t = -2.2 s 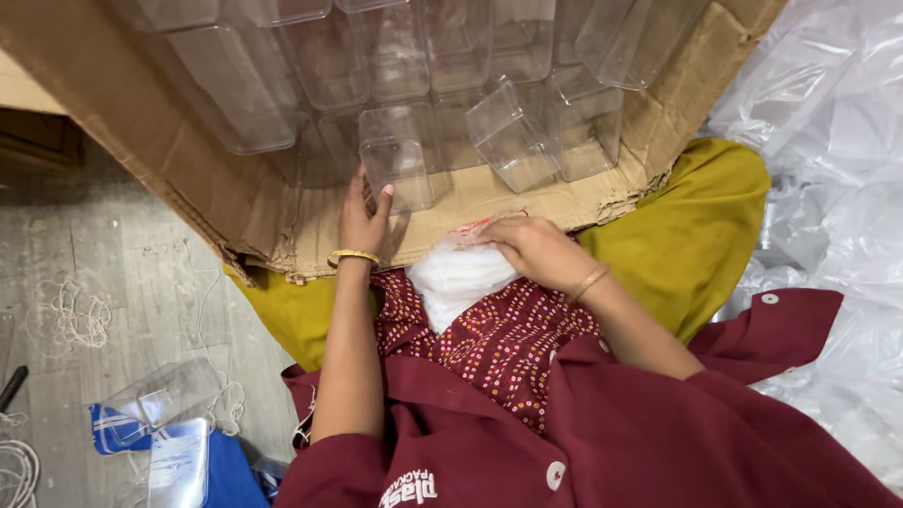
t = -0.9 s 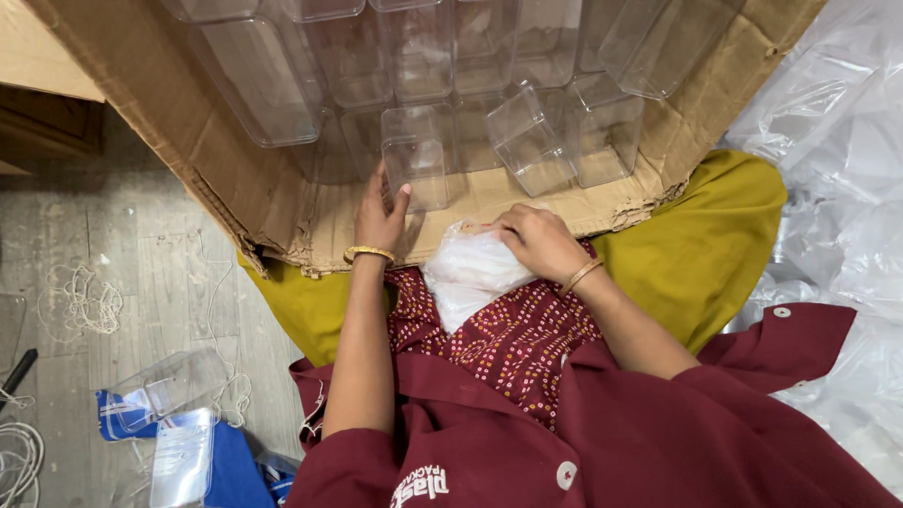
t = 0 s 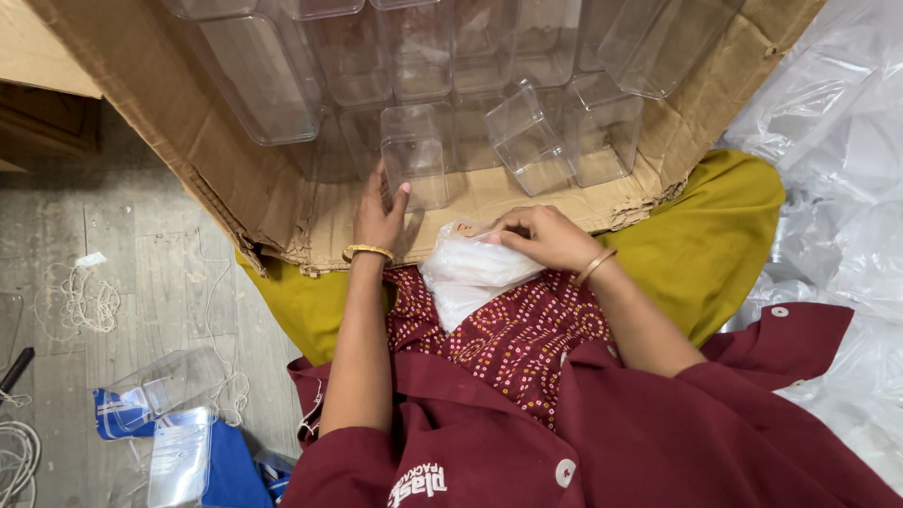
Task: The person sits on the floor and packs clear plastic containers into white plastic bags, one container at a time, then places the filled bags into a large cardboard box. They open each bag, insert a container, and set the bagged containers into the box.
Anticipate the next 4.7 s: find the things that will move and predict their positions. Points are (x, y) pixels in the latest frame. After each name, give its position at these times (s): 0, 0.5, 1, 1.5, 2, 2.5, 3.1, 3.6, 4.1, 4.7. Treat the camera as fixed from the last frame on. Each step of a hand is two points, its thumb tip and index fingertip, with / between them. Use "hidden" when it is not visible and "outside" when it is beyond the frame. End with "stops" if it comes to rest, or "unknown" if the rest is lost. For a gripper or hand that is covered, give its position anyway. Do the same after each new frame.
bunch of thin white plastic bags: hidden hidden hidden hidden (507, 229) (498, 140) (406, 287) (406, 296) (415, 286) (418, 286)
left hand: (408, 186)/(383, 156) (407, 186)/(384, 155) (408, 186)/(383, 156) (407, 187)/(383, 157) (372, 181)/(352, 154) (373, 211)/(476, 221) (391, 218)/(393, 204) (401, 228)/(407, 208) (412, 204)/(413, 192) (413, 196)/(409, 200)
right hand: (497, 243)/(493, 233) (510, 241)/(502, 235) (502, 244)/(498, 237) (498, 246)/(493, 223) (543, 185)/(539, 174) (575, 152)/(588, 130) (407, 304)/(385, 283) (431, 212)/(432, 207) (447, 205)/(453, 200) (442, 204)/(440, 204)

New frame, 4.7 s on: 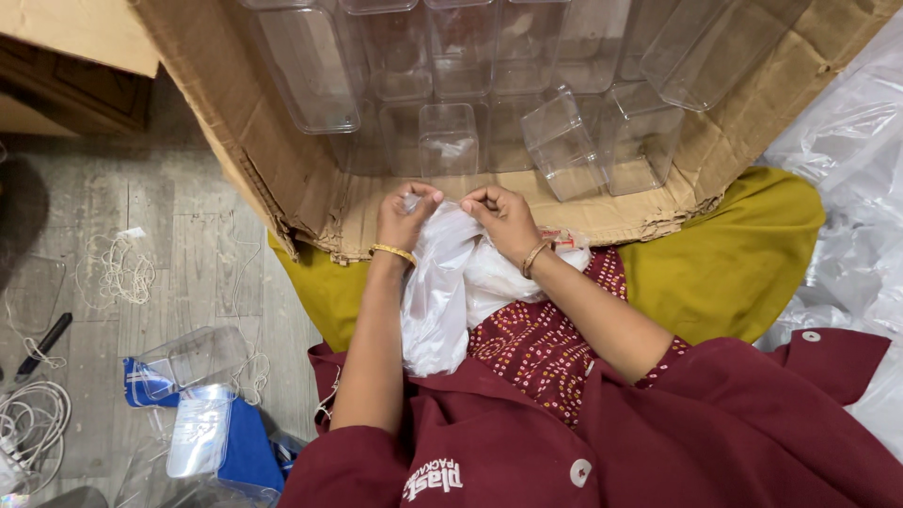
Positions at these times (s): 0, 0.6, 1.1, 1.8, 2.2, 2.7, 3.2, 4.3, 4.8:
clear plastic container: (449, 147) (449, 147) (449, 147) (449, 147) (447, 175) (423, 191) (424, 194) hidden hidden
bunch of thin white plastic bags: (437, 286) (436, 290) (440, 290) (419, 296) (426, 290) (411, 287) (411, 290) (447, 260) (440, 247)
thin translucent plastic bag: hidden hidden hidden (469, 198) (482, 123) (424, 139) (419, 142) hidden hidden
left hand: (439, 196)/(434, 200) (427, 200)/(431, 203) (420, 197)/(423, 196) (414, 162)/(404, 150) (392, 160)/(387, 148) (377, 173)/(386, 167) (383, 204)/(388, 193) (459, 176)/(467, 163) (394, 161)/(425, 182)
right hand: (467, 206)/(464, 206) (472, 189)/(469, 189) (473, 183)/(472, 184) (487, 140)/(478, 111) (488, 176)/(474, 144) (457, 164)/(456, 150) (441, 162)/(437, 163) (860, 66)/outside (574, 120)/(583, 70)

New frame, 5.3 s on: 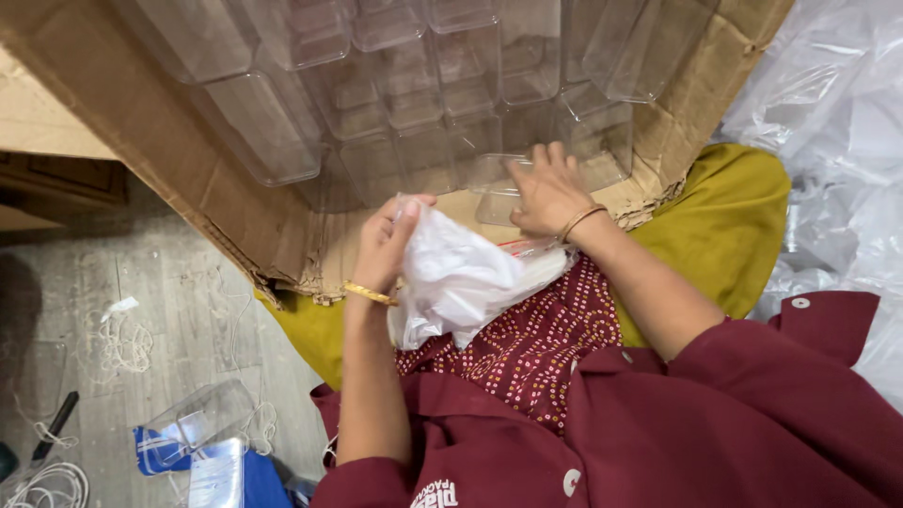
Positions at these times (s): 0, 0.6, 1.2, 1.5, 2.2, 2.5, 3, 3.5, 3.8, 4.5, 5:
clear plastic container: (508, 188) (474, 162) (466, 157) (466, 157) (466, 157) (463, 153) (478, 181) (490, 196) (458, 205) hidden hidden
bunch of thin white plastic bags: (449, 275) (469, 272) (464, 275) (468, 284) (453, 308) (469, 295) (454, 287) (462, 292) (455, 300) (445, 290) (435, 307)
thin translucent plastic bag: hidden hidden hidden hidden (495, 236) (486, 214) (495, 221) (491, 178) (448, 202) hidden hidden
left hand: (413, 207)/(430, 204) (448, 208)/(445, 202) (447, 199)/(445, 203) (446, 207)/(452, 212) (448, 191)/(442, 201) (434, 165)/(422, 147) (442, 156)/(449, 162) (459, 205)/(453, 201) (447, 213)/(449, 211) (444, 195)/(459, 206) (437, 215)/(446, 222)
right hand: (517, 218)/(507, 161) (480, 198)/(520, 139) (483, 206)/(482, 199) (490, 191)/(483, 185) (527, 150)/(521, 151) (502, 143)/(482, 119) (503, 149)/(497, 150) (506, 191)/(503, 183) (498, 181)/(485, 171) (873, 33)/outside (859, 17)/outside

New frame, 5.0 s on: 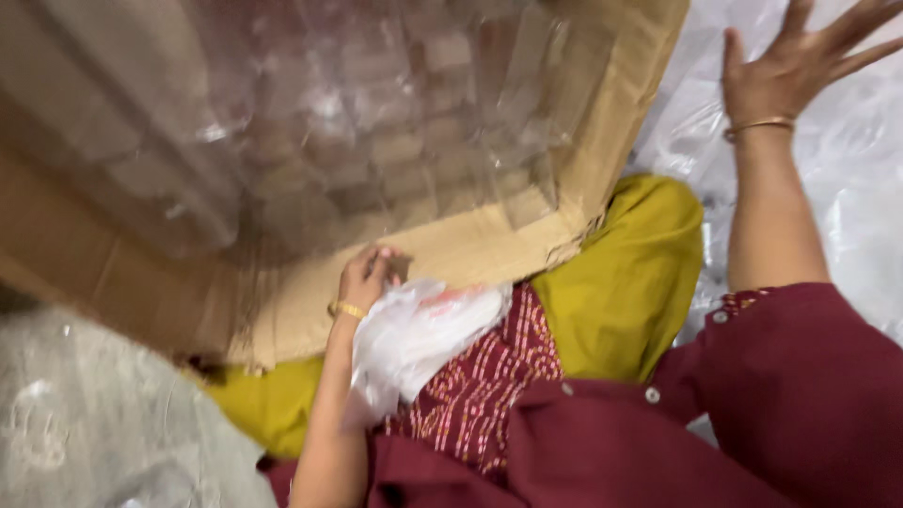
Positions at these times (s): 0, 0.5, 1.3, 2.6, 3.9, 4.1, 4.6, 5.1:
bunch of thin white plastic bags: (392, 343) (371, 362) (351, 364) (336, 369) (324, 376) (319, 377) (332, 370) (387, 330)
bagged clear container: hidden hidden (656, 160) (656, 160) (689, 185) (679, 172) (637, 165) hidden
left hand: (387, 252)/(397, 256) (366, 284)/(376, 287) (358, 296)/(366, 299) (335, 305)/(342, 307) (343, 294)/(350, 299) (338, 299)/(345, 303) (342, 289)/(343, 291) (383, 213)/(394, 226)
right hand: (738, 53)/outside (738, 14)/outside (700, 303)/(777, 280) (670, 110)/(678, 83) (643, 225)/(713, 175) (637, 213)/(685, 160) (639, 184)/(682, 137) (718, 116)/(739, 87)

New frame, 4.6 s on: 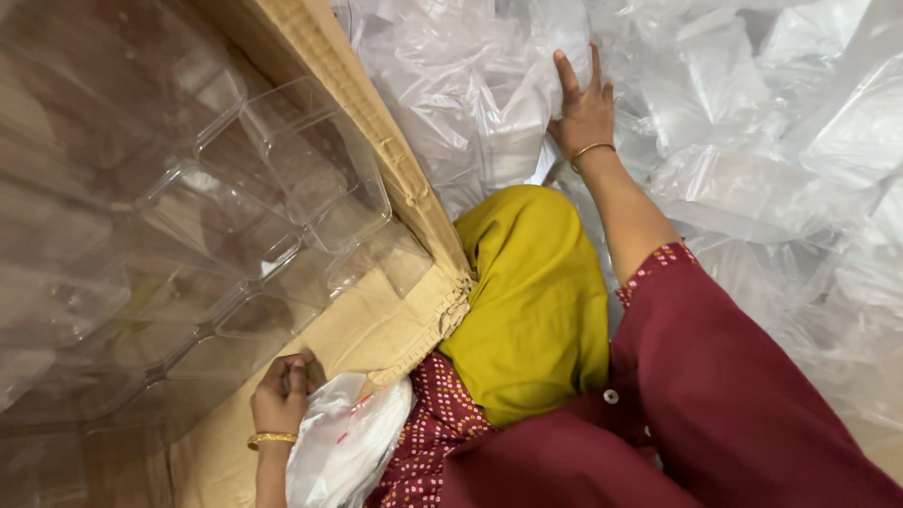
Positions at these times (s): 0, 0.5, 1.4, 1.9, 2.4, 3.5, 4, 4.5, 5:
clear plastic container: (317, 162) (317, 162) (317, 162) (317, 162) (299, 134) (457, 288) (539, 156) hidden hidden
bunch of thin white plastic bags: (325, 437) (348, 395) (385, 324) (360, 370) (345, 279) (415, 331) (409, 322) (402, 327) (403, 307)
thin translucent plastic bag: hidden hidden hidden (389, 301) (370, 185) (476, 270) (544, 139) hidden hidden
left hand: (299, 360)/(303, 359) (285, 293)/(309, 291) (347, 256)/(350, 241) (303, 253)/(322, 264) (253, 102)/(241, 107) (417, 230)/(415, 223) (380, 228)/(381, 206) (323, 242)/(377, 211) (370, 238)/(382, 226)
right hand: (544, 115)/(562, 55) (580, 30)/outside (400, 246)/(395, 240) (424, 220)/(431, 234) unknown

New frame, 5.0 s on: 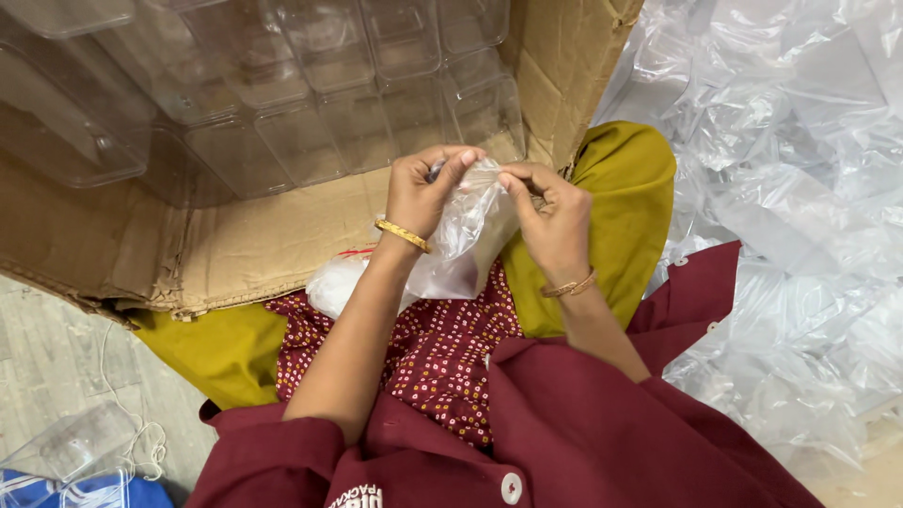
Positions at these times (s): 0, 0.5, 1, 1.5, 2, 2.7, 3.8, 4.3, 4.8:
clear plastic container: (484, 110) (484, 110) (487, 113) (484, 177) (490, 202) (555, 143) hidden hidden hidden
clear plastic container: (415, 113) (415, 113) (415, 113) (415, 113) (415, 113) (415, 113) (415, 113) (415, 113) (429, 132)
bunch of thin white plastic bags: (463, 233) (449, 261) (442, 231) (424, 263) (440, 257) (472, 234) (452, 211) (450, 175) (439, 167)
thin translucent plastic bag: hidden (480, 228) (491, 160) (476, 210) (491, 187) (546, 129) hidden hidden hidden
left hand: (471, 157)/(481, 155) (450, 152)/(466, 175) (447, 100)/(437, 98) (440, 155)/(442, 125) (447, 201)/(446, 193) (473, 171)/(475, 151) (442, 170)/(450, 185) (414, 149)/(395, 157) (390, 132)/(391, 79)
right hand: (508, 179)/(506, 170) (518, 174)/(509, 186) (527, 82)/(519, 69) (527, 154)/(524, 122) (511, 194)/(512, 175) (595, 212)/(645, 139) (484, 171)/(481, 170) (504, 129)/(499, 119) (467, 107)/(453, 73)

